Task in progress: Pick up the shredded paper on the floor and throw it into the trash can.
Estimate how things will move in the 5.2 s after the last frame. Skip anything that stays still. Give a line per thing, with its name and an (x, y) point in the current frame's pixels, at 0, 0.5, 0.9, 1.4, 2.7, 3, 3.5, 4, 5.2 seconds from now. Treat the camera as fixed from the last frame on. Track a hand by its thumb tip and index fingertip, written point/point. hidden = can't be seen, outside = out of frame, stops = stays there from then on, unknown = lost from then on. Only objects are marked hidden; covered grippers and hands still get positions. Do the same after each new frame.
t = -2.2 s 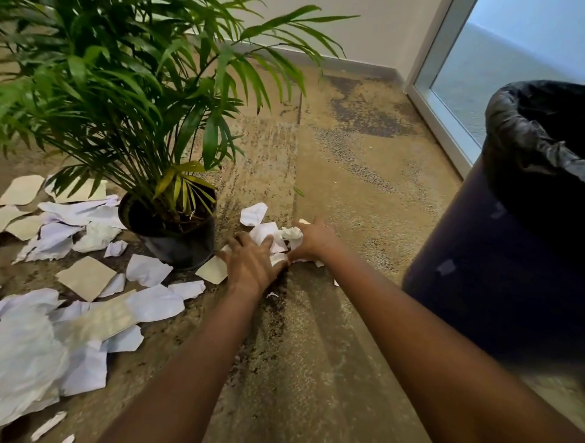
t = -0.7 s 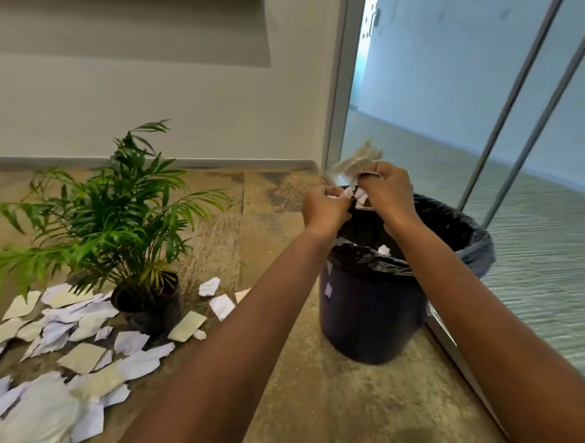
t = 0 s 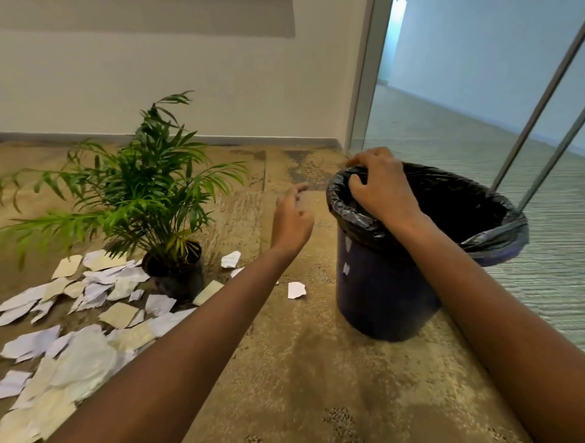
beige paper scrap: (207, 292) (207, 292) (207, 292) (195, 292) (211, 285) (202, 292) (228, 234) (335, 159) hidden
small bunch of white and beige paper scraps: (251, 274) (251, 274) (251, 274) (258, 272) (246, 269) (248, 273) (263, 237) (380, 154) hidden
left hand: (303, 211)/(307, 183) (228, 296)/(220, 277) (250, 308)/(245, 293) (227, 290)/(225, 283) (203, 294)/(206, 291) (198, 302)/(197, 299) (246, 242)/(235, 233) (354, 175)/(335, 150) outside/(149, 435)
right hand: (355, 173)/(347, 161) (279, 274)/(280, 260) (294, 287)/(310, 280) (275, 272)/(277, 268) (254, 278)/(255, 270) (262, 278)/(259, 269) (273, 236)/(276, 224) (386, 151)/(390, 141) (154, 417)/(184, 359)

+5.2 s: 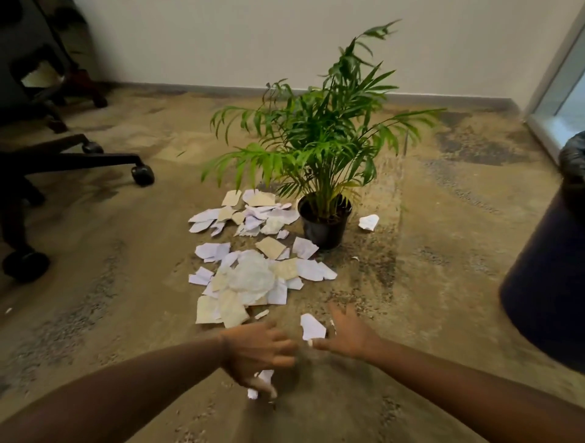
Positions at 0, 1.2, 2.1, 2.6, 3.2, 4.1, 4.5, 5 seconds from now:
bunch of tissue and paper scraps: (254, 276) (259, 279) (292, 281) (352, 235) outside outside hidden hidden
left hand: (279, 387)/(298, 354) (263, 303)/(252, 259) (293, 279)/(291, 271) (354, 231)/(353, 228) outside outside (438, 228)/(440, 193) (277, 317)/(249, 269)
right hand: (305, 342)/(326, 302) (280, 303)/(287, 255) (304, 278)/(299, 270) (385, 237)/(376, 233) outside outside (485, 204)/(464, 197) (325, 306)/(346, 273)

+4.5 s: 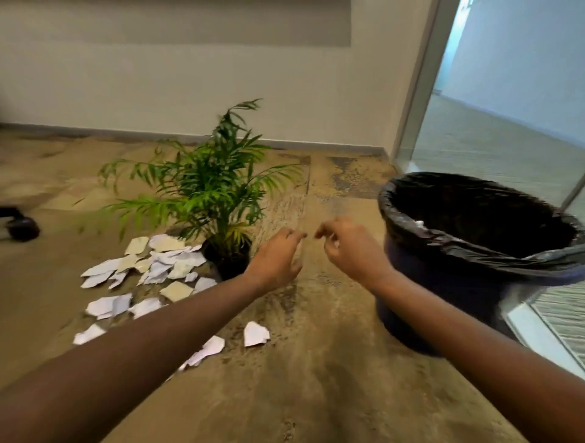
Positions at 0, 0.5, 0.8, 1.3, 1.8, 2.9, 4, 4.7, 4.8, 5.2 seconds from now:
bunch of mostly beige paper scraps: (126, 358) (121, 364) (130, 368) (176, 327) (176, 330) (180, 358) (218, 289) (334, 200) (348, 189) (456, 133)
bunch of white paper scraps: (207, 349) (207, 349) (207, 349) (197, 330) (213, 336) (208, 346) (250, 284) (444, 194) (470, 207) (475, 246)
left hand: (304, 256)/(306, 228) (178, 364)/(148, 319) (147, 384)/(89, 357) (175, 348)/(161, 310) (124, 304)/(92, 300) (167, 394)/(185, 327) (210, 295)/(206, 302) (332, 195)/(340, 186) (343, 182)/(349, 172) (453, 143)/(455, 148)
right hand: (327, 236)/(315, 231) (227, 343)/(251, 307) (194, 376)/(239, 320) (176, 358)/(203, 303) (168, 293)/(188, 274) (197, 372)/(198, 325) (247, 274)/(246, 270) (450, 182)/(450, 174) (477, 199)/(475, 190) (482, 208)/(481, 198)

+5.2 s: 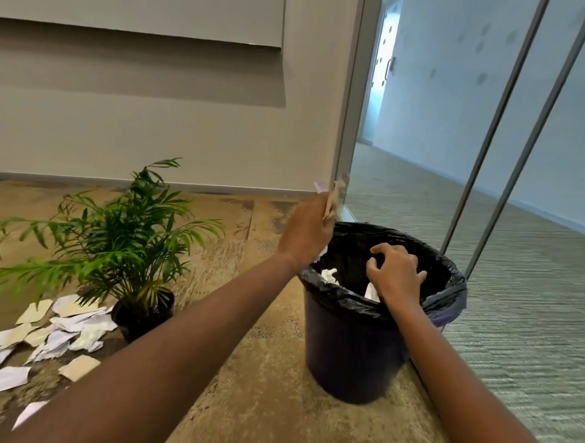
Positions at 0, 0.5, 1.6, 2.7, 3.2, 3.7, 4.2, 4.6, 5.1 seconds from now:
bunch of mostly beige paper scraps: (333, 199) (368, 292) hidden hidden hidden hidden hidden hidden hidden
crumpled white paper scrap: (203, 310) (203, 310) (203, 310) (203, 310) (203, 310) (198, 319) (223, 344) (225, 311) (294, 232)
left hand: (333, 207)/(336, 211) (367, 293)/(356, 249) (147, 334)/(159, 310) (184, 379)/(188, 361) (195, 340)/(195, 341) (188, 348)/(196, 330) (215, 340)/(216, 343) (226, 302)/(221, 298) (250, 256)/(255, 261)
right hand: (373, 258)/(373, 248) (409, 249)/(401, 237) (211, 278)/(206, 275) (241, 296)/(242, 295) (240, 290)/(242, 292) (198, 322)/(199, 322) (220, 348)/(218, 344) (222, 312)/(213, 303) (294, 222)/(289, 218)

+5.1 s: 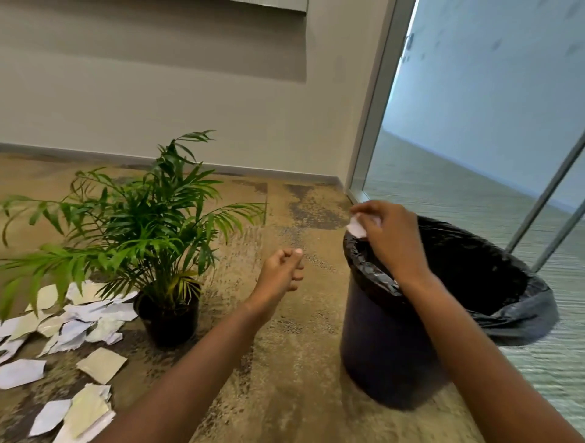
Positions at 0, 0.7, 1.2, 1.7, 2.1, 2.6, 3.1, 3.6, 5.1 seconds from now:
stack of beige and white paper scraps: (84, 414) (84, 414) (84, 414) (79, 404) (89, 391) (91, 391) (84, 420) (143, 379) (438, 288)
left hand: (299, 248)/(304, 255) (143, 364)/(147, 340) outside/(23, 399) outside (45, 378)/(21, 359) (78, 395)/(73, 365) (77, 437)/(76, 396) (121, 387)/(119, 378) (362, 216)/(361, 219)
right hand: (358, 212)/(350, 207) (311, 229)/(302, 223) (105, 436)/(120, 391) (73, 433)/(95, 364) (72, 372)/(105, 324) (65, 386)/(87, 354) outside/(79, 396) (145, 388)/(148, 357) (368, 210)/(358, 205)

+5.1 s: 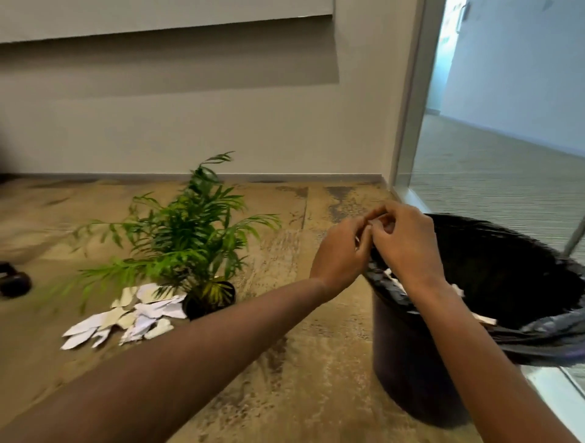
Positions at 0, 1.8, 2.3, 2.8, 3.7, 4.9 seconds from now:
bunch of crumpled white and beige scraps: (133, 324) (134, 321) (139, 323) (138, 335) (247, 324) (447, 298)
left hand: (369, 223)/(372, 224) (106, 323)/(102, 318) (136, 332)/(134, 308) (127, 338)/(135, 321) (235, 315)/(237, 313) (442, 263)/(435, 233)

